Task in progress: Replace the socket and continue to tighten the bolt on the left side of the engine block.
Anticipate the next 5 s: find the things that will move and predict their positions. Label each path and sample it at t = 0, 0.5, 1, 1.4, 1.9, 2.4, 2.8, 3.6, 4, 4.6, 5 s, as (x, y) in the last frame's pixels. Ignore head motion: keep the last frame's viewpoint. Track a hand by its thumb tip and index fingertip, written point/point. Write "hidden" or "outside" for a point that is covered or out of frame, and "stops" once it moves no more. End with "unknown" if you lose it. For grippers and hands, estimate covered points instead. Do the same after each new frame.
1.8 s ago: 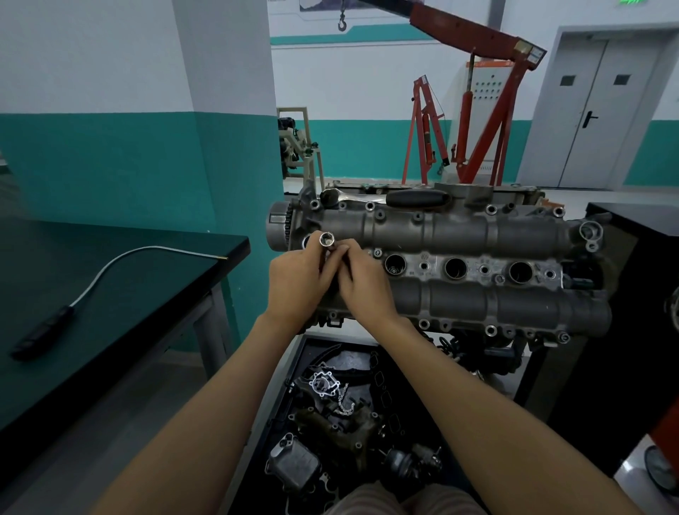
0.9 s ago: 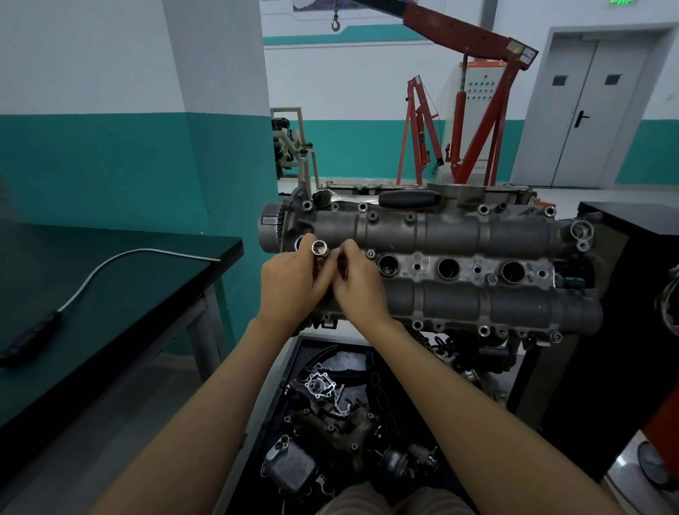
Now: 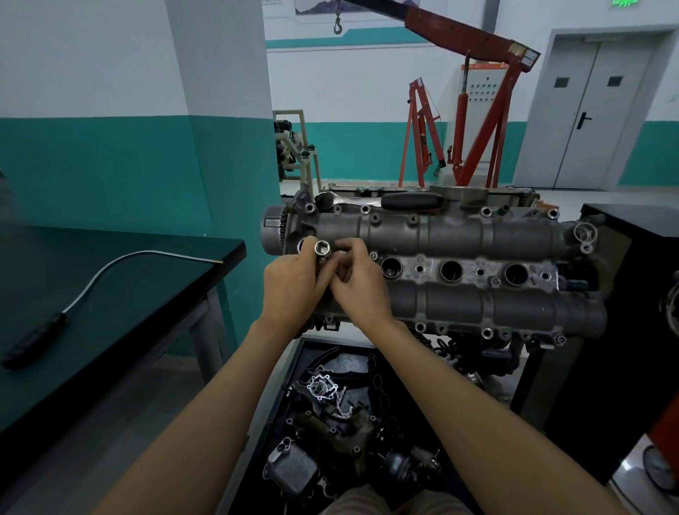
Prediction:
right hand: (327, 264)/(330, 252) (327, 264)/(333, 259) (331, 264)/(336, 267) (329, 266)/(331, 261) (329, 266)/(331, 262) (331, 265)/(328, 263) (329, 264)/(331, 264) (331, 264)/(337, 266) (330, 265)/(333, 264) (330, 263)/(323, 252) (330, 264)/(323, 253)

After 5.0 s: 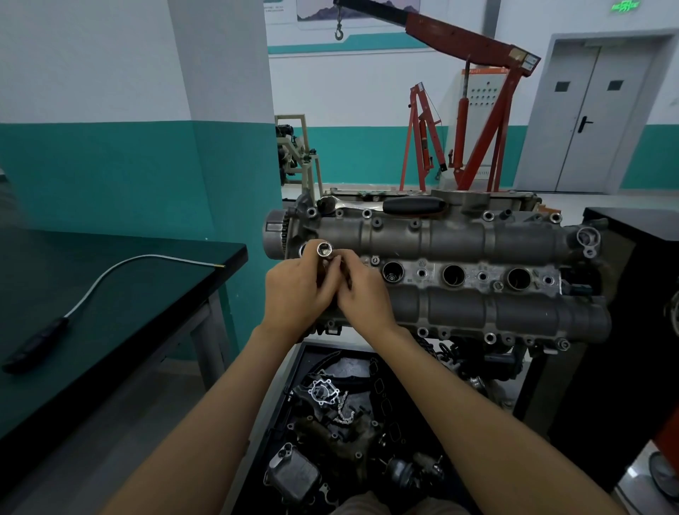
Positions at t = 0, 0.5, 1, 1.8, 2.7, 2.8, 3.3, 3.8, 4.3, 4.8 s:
left hand: (338, 255)/(324, 257) (341, 257)/(330, 259) (341, 255)/(318, 269) stops
right hand: (332, 268)/(325, 257) (333, 271)/(333, 270) (326, 268)/(339, 268) (336, 270)/(337, 277) (327, 272)/(332, 273) (328, 271)/(330, 278) (325, 272)/(333, 273) (328, 272)/(331, 280) (331, 269)/(330, 277) (331, 270)/(337, 271)

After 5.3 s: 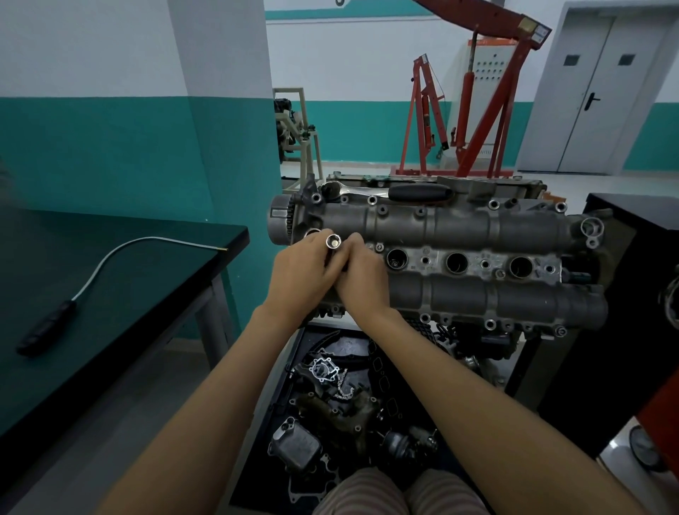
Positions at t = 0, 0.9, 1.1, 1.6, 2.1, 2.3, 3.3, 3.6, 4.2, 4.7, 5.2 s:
left hand: (345, 240)/(326, 259) (341, 246)/(327, 258) (345, 242)/(324, 264) (348, 239)/(325, 260) (347, 238)/(325, 259) (345, 242)/(325, 253) (342, 238)/(326, 252) (354, 237)/(329, 242) (316, 252)/(342, 234) (310, 255)/(340, 242) (315, 256)/(341, 241)
right hand: (335, 254)/(340, 258) (335, 255)/(341, 263) (334, 259)/(337, 260) (332, 256)/(336, 257) (332, 255)/(334, 260) (335, 256)/(341, 263) (331, 253)/(343, 258) (345, 257)/(336, 240) (345, 207)/(312, 210) (346, 204)/(314, 214) (334, 217)/(311, 215)

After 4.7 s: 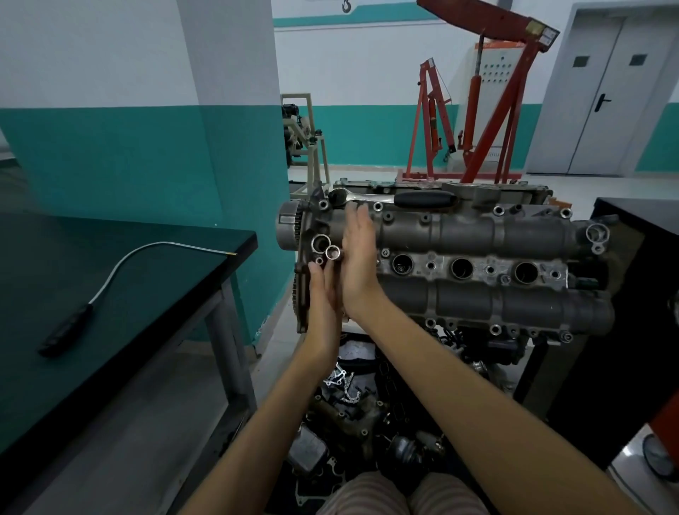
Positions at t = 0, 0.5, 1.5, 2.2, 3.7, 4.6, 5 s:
left hand: (317, 260)/(347, 248) (322, 262)/(347, 247) (312, 261)/(314, 246) (307, 255)/(331, 242) (313, 258)/(337, 245) (320, 271)/(338, 253) (329, 250)/(342, 238)
right hand: (352, 211)/(321, 221) (340, 224)/(318, 222) (338, 214)/(341, 209) (350, 228)/(327, 218) (343, 225)/(345, 214) (345, 212)/(310, 211) (339, 233)/(313, 229)

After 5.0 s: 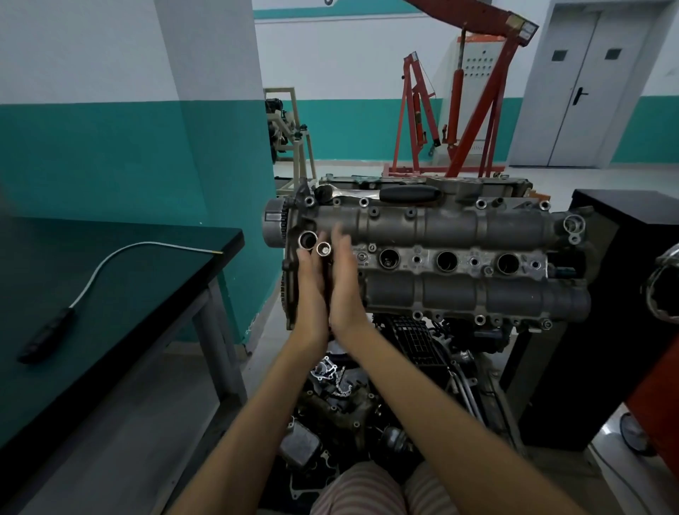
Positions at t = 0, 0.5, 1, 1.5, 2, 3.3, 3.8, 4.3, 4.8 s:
left hand: (316, 247)/(328, 235) (326, 258)/(330, 238) (342, 253)/(337, 238) (341, 251)/(330, 238) (342, 250)/(323, 251) (334, 247)/(314, 257) (331, 247)/(325, 238) (335, 249)/(315, 256) (337, 250)/(321, 256)
right hand: (325, 230)/(300, 226) (339, 258)/(338, 236) (330, 258)/(331, 255) (327, 258)/(333, 257) (327, 258)/(336, 258) (327, 260)/(326, 248) (329, 256)/(323, 243) (326, 257)/(333, 259) (331, 258)/(329, 257)

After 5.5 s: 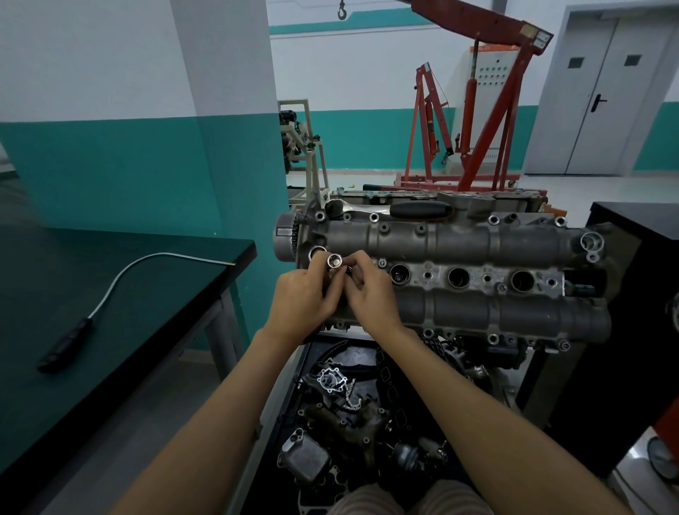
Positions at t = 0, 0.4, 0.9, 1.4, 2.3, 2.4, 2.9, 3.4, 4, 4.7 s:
right hand: (341, 272)/(340, 270) (342, 271)/(339, 269) (337, 272)/(342, 265) (337, 272)/(341, 261) (342, 269)/(335, 265) (342, 268)/(332, 257) (340, 270)/(335, 260) (334, 273)/(341, 258) (338, 273)/(340, 273) (338, 273)/(337, 253)

